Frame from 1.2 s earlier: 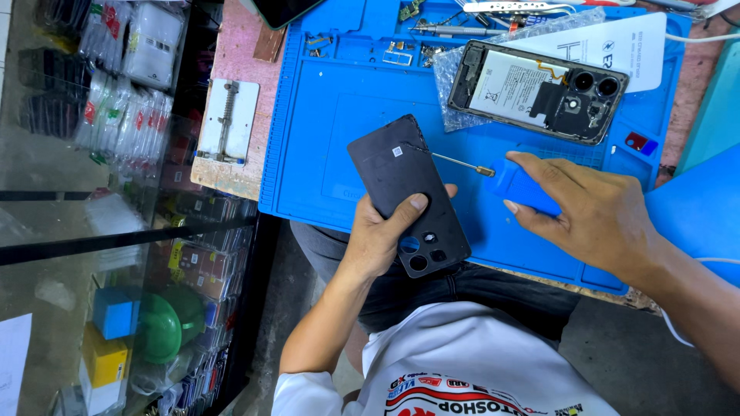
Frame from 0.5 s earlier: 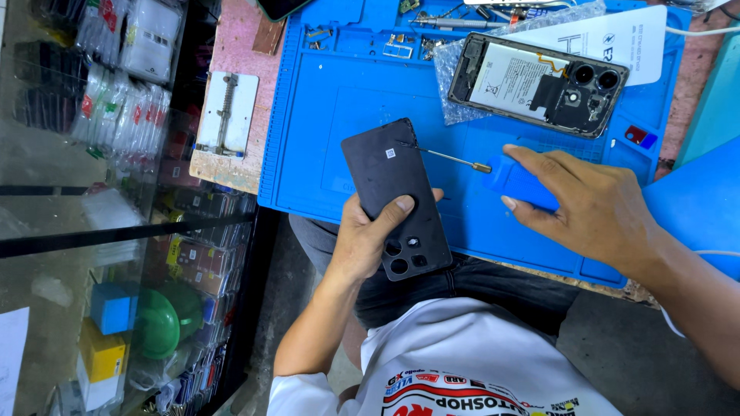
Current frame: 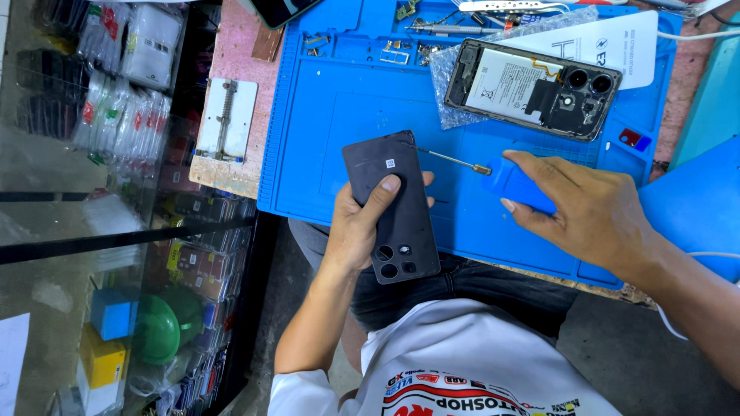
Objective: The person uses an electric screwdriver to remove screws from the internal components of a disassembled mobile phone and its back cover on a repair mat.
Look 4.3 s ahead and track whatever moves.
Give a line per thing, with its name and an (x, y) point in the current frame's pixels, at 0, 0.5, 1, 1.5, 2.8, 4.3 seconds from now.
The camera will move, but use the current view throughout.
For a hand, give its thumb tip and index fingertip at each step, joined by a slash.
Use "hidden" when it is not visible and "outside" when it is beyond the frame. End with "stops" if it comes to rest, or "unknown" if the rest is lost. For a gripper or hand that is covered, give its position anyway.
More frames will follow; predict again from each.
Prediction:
black phone back cover: (391, 207) (385, 211) (374, 215) (369, 217) (348, 225) (339, 221)
blue electric screwdriver: (517, 184) (518, 185) (518, 186) (516, 188) (511, 197) (508, 198)
left hand: (393, 179)/(411, 165) (391, 183)/(408, 174) (383, 188)/(398, 179) (378, 190)/(393, 181) (375, 216)/(390, 211) (368, 215)/(385, 205)
right hand: (510, 208)/(509, 156) (508, 210)/(508, 158) (511, 209)/(509, 156) (508, 211)/(507, 160) (506, 216)/(498, 171) (504, 217)/(493, 174)

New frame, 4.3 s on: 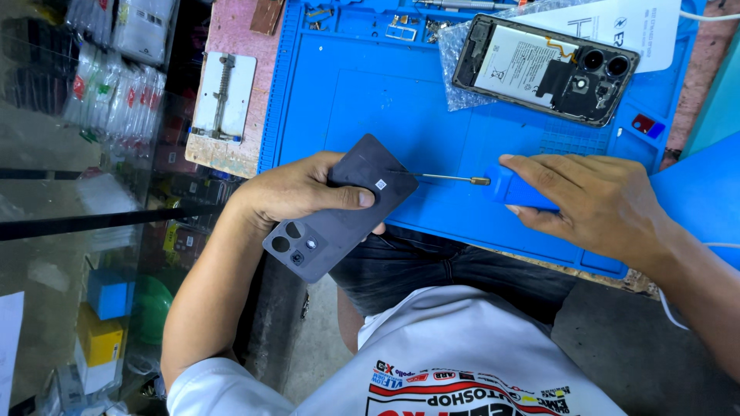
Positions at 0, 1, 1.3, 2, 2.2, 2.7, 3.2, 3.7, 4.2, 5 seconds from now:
black phone back cover: (341, 208) (342, 206) (387, 176) (408, 159) stops
blue electric screwdriver: (519, 187) (530, 181) (556, 156) (517, 191) (516, 200) (512, 203) (518, 200) (515, 233) (512, 233) (519, 235)
left hand: (371, 202)/(389, 191) (370, 206)/(389, 196) (426, 164)/(420, 124) (412, 201)/(413, 189) (406, 214)/(407, 202) (398, 226)/(398, 216) (402, 226)/(399, 211) (393, 269)/(386, 273) (392, 269)/(378, 273) (409, 276)/(400, 272)
right hand: (513, 207)/(505, 162) (523, 204)/(516, 156) (532, 172)/(548, 112) (513, 213)/(507, 164) (513, 218)/(503, 175) (520, 227)/(504, 178) (522, 218)/(512, 177) (532, 240)/(508, 206) (528, 245)/(501, 206) (534, 244)/(510, 206)

